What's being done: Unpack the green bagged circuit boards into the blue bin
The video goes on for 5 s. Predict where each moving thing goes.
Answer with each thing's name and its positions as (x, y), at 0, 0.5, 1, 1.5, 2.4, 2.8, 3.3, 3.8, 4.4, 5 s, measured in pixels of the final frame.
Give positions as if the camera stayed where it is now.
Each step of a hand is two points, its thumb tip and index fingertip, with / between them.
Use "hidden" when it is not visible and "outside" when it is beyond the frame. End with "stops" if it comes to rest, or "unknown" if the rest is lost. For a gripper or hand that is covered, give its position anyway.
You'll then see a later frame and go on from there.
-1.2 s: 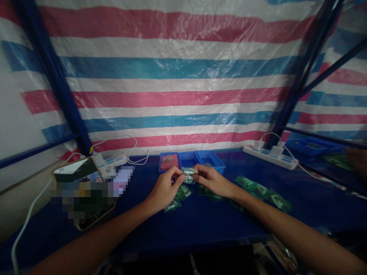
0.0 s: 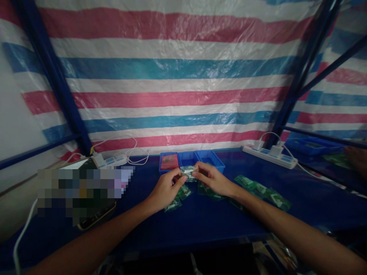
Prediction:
green bagged circuit board: (188, 173) (187, 174) (187, 173) (188, 172) (190, 176) (190, 176) (190, 180) (189, 178) stops

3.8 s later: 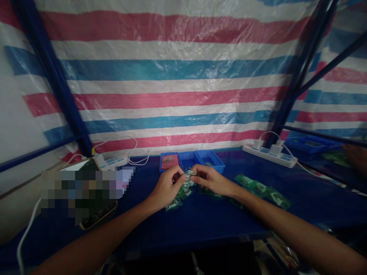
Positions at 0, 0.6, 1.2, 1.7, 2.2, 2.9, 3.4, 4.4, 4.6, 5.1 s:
left hand: (187, 175)/(185, 180) (185, 175)/(184, 180) (188, 176)/(187, 176) (186, 174)/(185, 177) (186, 177)/(188, 176) (189, 180)/(188, 181) (186, 173)/(181, 183) (188, 177)/(186, 186) stops
right hand: (190, 178)/(193, 179) (190, 178)/(193, 180) (191, 175)/(193, 175) (192, 173)/(197, 172) (192, 176)/(192, 176) (194, 169)/(202, 179) (195, 177)/(193, 166) (212, 149)/(213, 147) (209, 151)/(210, 156) (195, 187)/(200, 186)

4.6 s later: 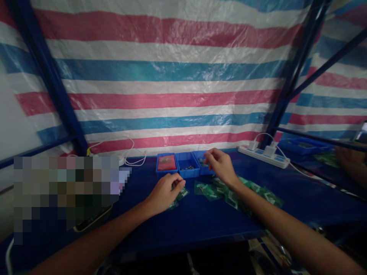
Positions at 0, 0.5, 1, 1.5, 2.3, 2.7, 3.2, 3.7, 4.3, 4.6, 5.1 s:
green bagged circuit board: hidden hidden hidden hidden (189, 178) (184, 172) (181, 174) (183, 175) stops
left hand: (185, 182)/(183, 188) (185, 181)/(183, 188) (184, 187)/(184, 186) (185, 191)/(182, 185) (191, 189)/(187, 183) (181, 175)/(181, 180) (179, 173)/(176, 180) (183, 176)/(177, 182) (183, 176)/(179, 182) (180, 174)/(179, 180) (183, 178)/(180, 181)
right hand: (205, 152)/(206, 157) (191, 187)/(196, 186) (194, 185)/(192, 187) (188, 187)/(195, 187) (191, 169)/(194, 172) (188, 168)/(192, 171) (183, 177)/(187, 180) (184, 179)/(186, 181) (185, 176)/(191, 179) (186, 177)/(194, 178) (186, 174)/(192, 176)

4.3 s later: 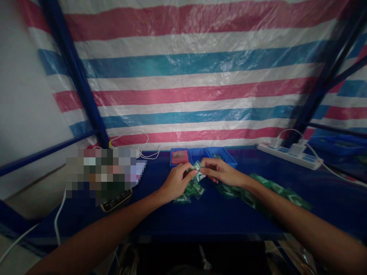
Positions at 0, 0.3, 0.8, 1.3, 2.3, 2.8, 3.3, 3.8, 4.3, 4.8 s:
green bagged circuit board: (197, 170) (199, 170) (198, 169) (198, 171) (200, 175) (198, 176) (197, 175) (198, 174) (199, 177) (199, 178)

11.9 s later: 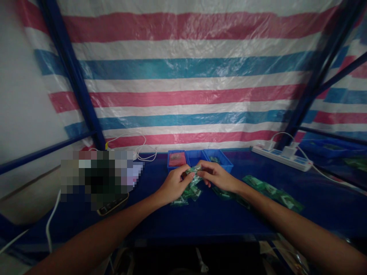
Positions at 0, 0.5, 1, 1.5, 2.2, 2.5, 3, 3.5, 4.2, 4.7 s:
green bagged circuit board: (194, 173) (194, 175) (194, 176) (194, 172) (195, 169) (198, 173) (201, 165) hidden hidden hidden
green bagged circuit board: hidden hidden hidden hidden hidden hidden hidden (193, 189) (190, 176) (191, 165)
left hand: (195, 173)/(192, 179) (196, 176)/(192, 181) (196, 177)/(192, 182) (193, 171)/(190, 173) (194, 173)/(188, 165) (194, 172)/(192, 172) (194, 174)/(194, 172) (201, 197)/(199, 186) (189, 169)/(191, 168) (188, 167)/(187, 169)
right hand: (196, 173)/(198, 175) (196, 175)/(198, 177) (197, 175)/(200, 178) (199, 169)/(197, 174) (198, 171)/(195, 165) (197, 171)/(197, 164) (203, 162)/(201, 161) (219, 151)/(218, 146) (196, 177)/(197, 174) (193, 169)/(198, 172)

